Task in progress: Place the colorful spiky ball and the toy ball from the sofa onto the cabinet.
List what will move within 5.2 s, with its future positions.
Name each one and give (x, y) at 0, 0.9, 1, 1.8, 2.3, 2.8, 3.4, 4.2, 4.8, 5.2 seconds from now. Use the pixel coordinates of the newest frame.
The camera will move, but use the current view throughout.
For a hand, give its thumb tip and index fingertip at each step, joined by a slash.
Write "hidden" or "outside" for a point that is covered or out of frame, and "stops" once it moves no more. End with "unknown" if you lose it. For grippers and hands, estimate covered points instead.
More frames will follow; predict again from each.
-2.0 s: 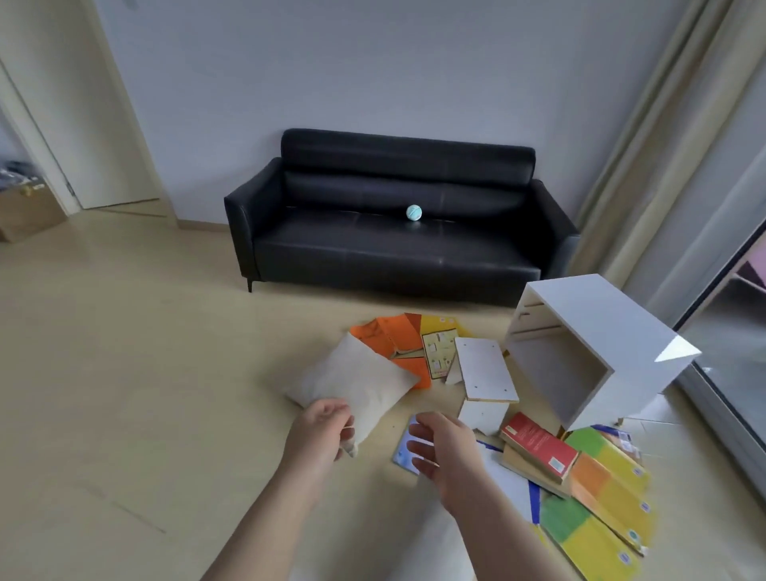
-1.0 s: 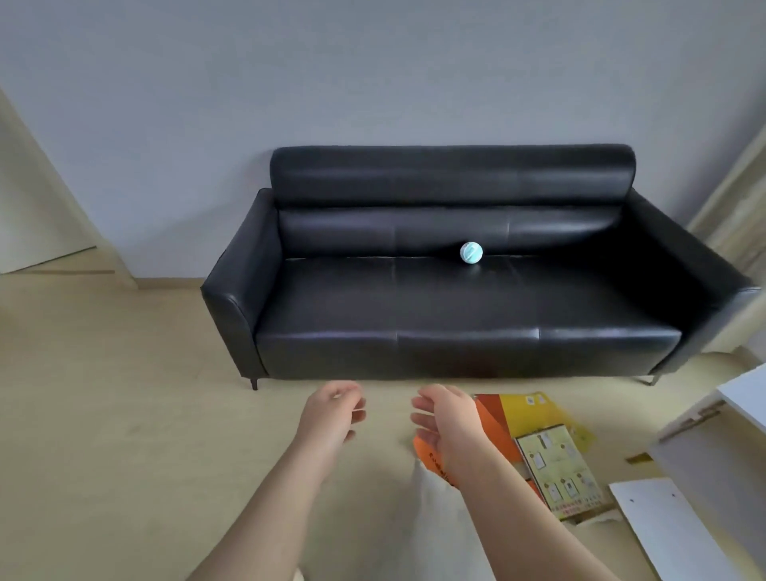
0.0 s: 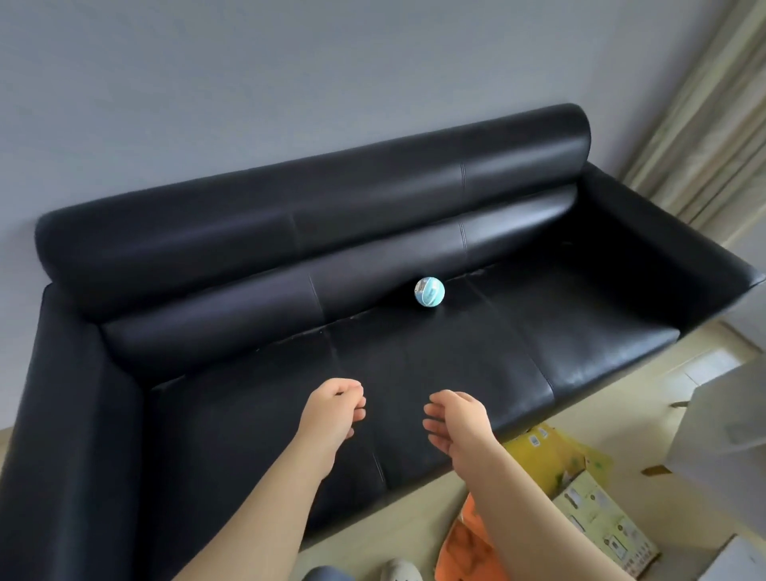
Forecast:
small teal toy basketball: (430, 292) (430, 292) (430, 292) (439, 288) (454, 268) (518, 405) hidden hidden hidden hidden
left hand: (354, 388)/(364, 386) (425, 259)/(426, 261) (432, 258)/(430, 259) (446, 288)/(435, 275) (451, 238)/(454, 243) (526, 346)/(533, 364) unknown
right hand: (435, 402)/(431, 400) (465, 281)/(464, 279) (469, 277)/(468, 275) (468, 301)/(466, 299) (462, 249)/(452, 263) (556, 392)/(520, 386) unknown

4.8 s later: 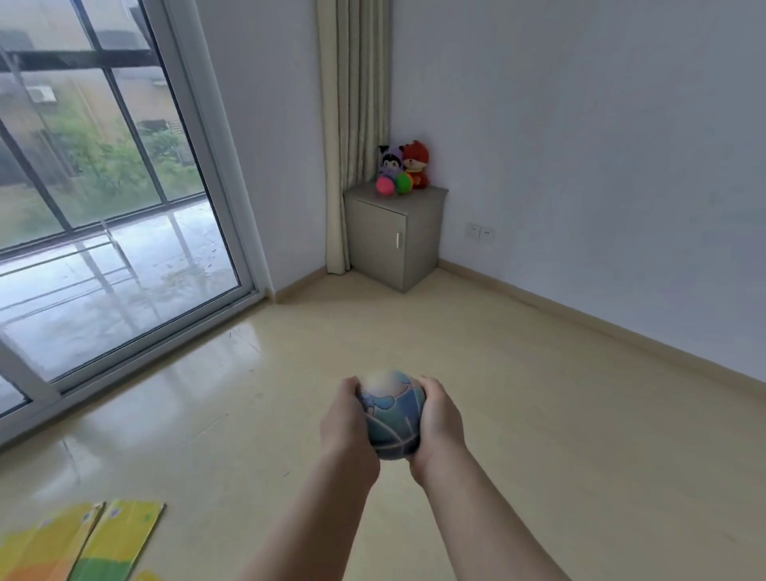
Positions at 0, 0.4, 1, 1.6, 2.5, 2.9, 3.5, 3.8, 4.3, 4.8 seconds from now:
small teal toy basketball: (354, 392) (392, 269) (382, 189) (399, 158) (399, 175) (400, 178) stops

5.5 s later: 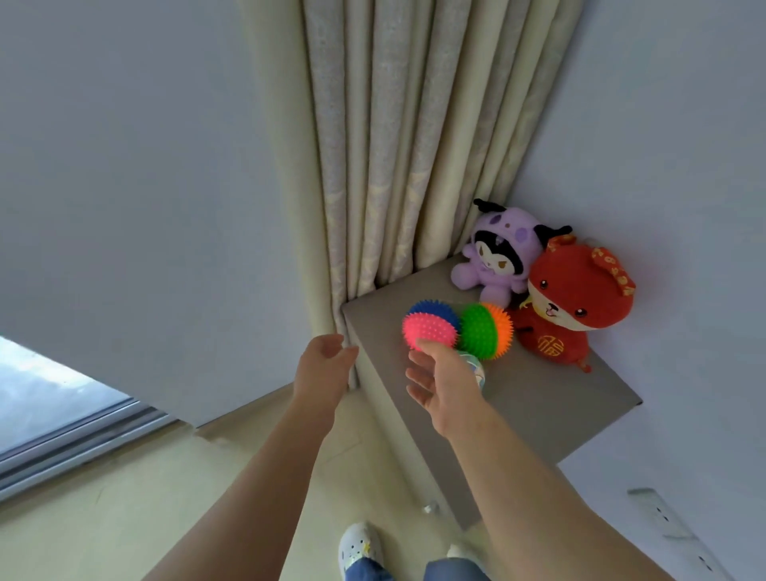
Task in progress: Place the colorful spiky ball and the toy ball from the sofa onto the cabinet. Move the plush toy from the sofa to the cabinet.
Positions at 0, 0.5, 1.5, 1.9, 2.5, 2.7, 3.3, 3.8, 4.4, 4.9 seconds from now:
left hand: (352, 342)/(342, 332) (370, 505)/(371, 491) unknown
right hand: (412, 344)/(410, 348) (463, 475)/(458, 479) unknown

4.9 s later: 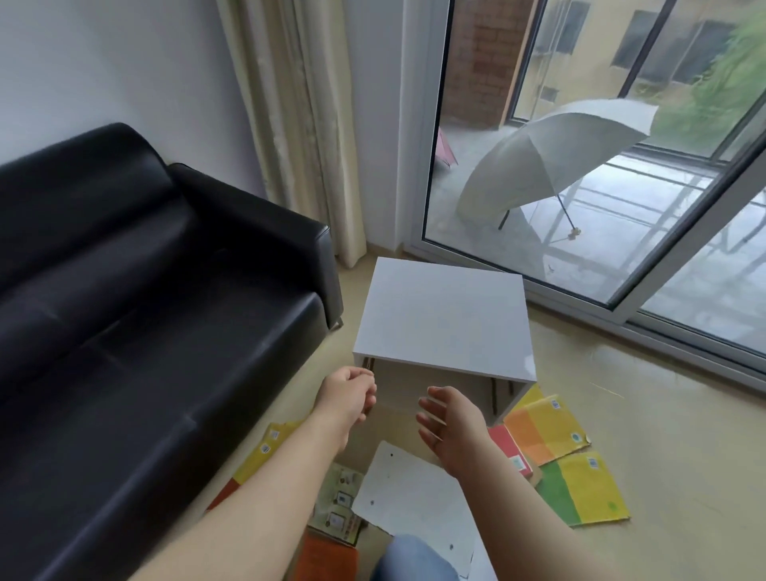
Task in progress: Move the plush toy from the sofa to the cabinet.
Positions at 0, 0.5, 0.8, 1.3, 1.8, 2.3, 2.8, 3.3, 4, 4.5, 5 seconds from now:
white open-front nightstand: (445, 329) (445, 329) (445, 329) (442, 332) (440, 298) (441, 277) (443, 269) (446, 249) (421, 246) (421, 236) (421, 232)
left hand: (366, 377)/(375, 375) (395, 326)/(402, 326) (406, 334)/(396, 341) (398, 335)/(401, 341) (400, 305)/(406, 303) (404, 286)/(411, 289) (403, 267)/(412, 271) (400, 247)/(400, 255) (378, 250)/(377, 257) (382, 243)/(380, 251) (382, 242)/(381, 247)
right hand: (430, 393)/(423, 393) (453, 335)/(448, 336) (464, 342)/(464, 357) (457, 342)/(463, 360) (450, 311)/(464, 329) (453, 287)/(464, 304) (451, 279)/(456, 291) (447, 259)/(456, 271) (428, 261)/(443, 276) (425, 254)/(433, 255) (428, 253)/(433, 258)

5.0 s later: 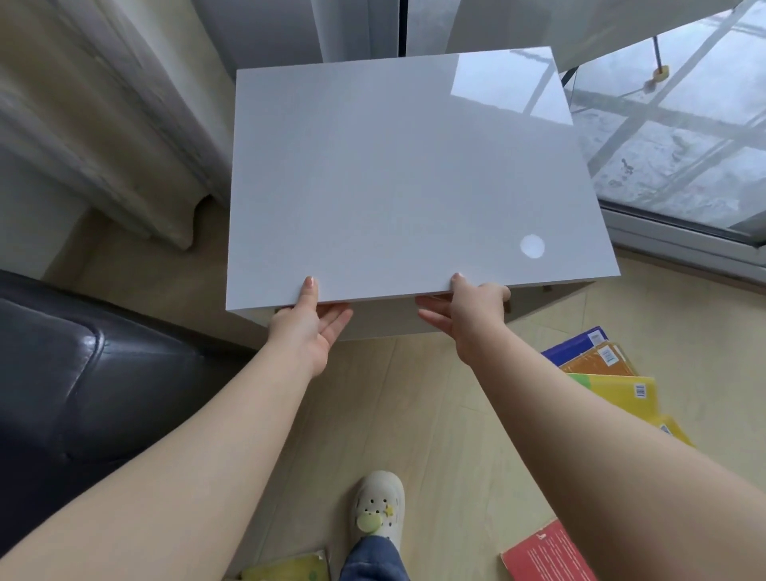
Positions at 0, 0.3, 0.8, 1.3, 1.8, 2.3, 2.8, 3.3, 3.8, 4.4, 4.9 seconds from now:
white open-front nightstand: (409, 182) (418, 263) stops
left hand: (319, 279)/(319, 290) (314, 282)/(325, 298) outside outside outside outside outside (350, 538)/(333, 529) (356, 551)/(349, 538) (357, 572)/(359, 559) outside
right hand: (454, 280)/(464, 284) (466, 305)/(472, 312) outside outside outside outside outside (541, 512)/(536, 524) (529, 530)/(526, 545) (530, 555)/(529, 563) outside

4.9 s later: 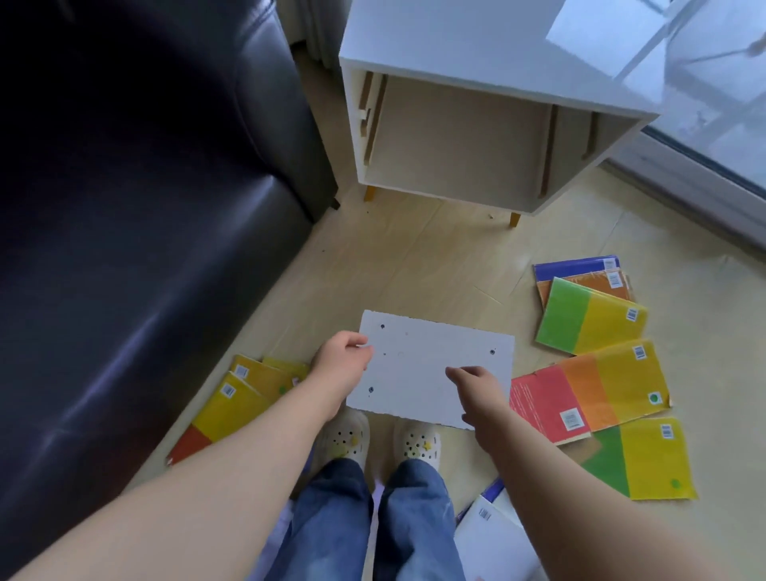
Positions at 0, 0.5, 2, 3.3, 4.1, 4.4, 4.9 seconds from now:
left hand: (367, 343)/(368, 336) (361, 499)/(375, 487) outside outside outside outside unknown
right hand: (450, 367)/(451, 369) (472, 478)/(473, 474) outside outside outside outside unknown

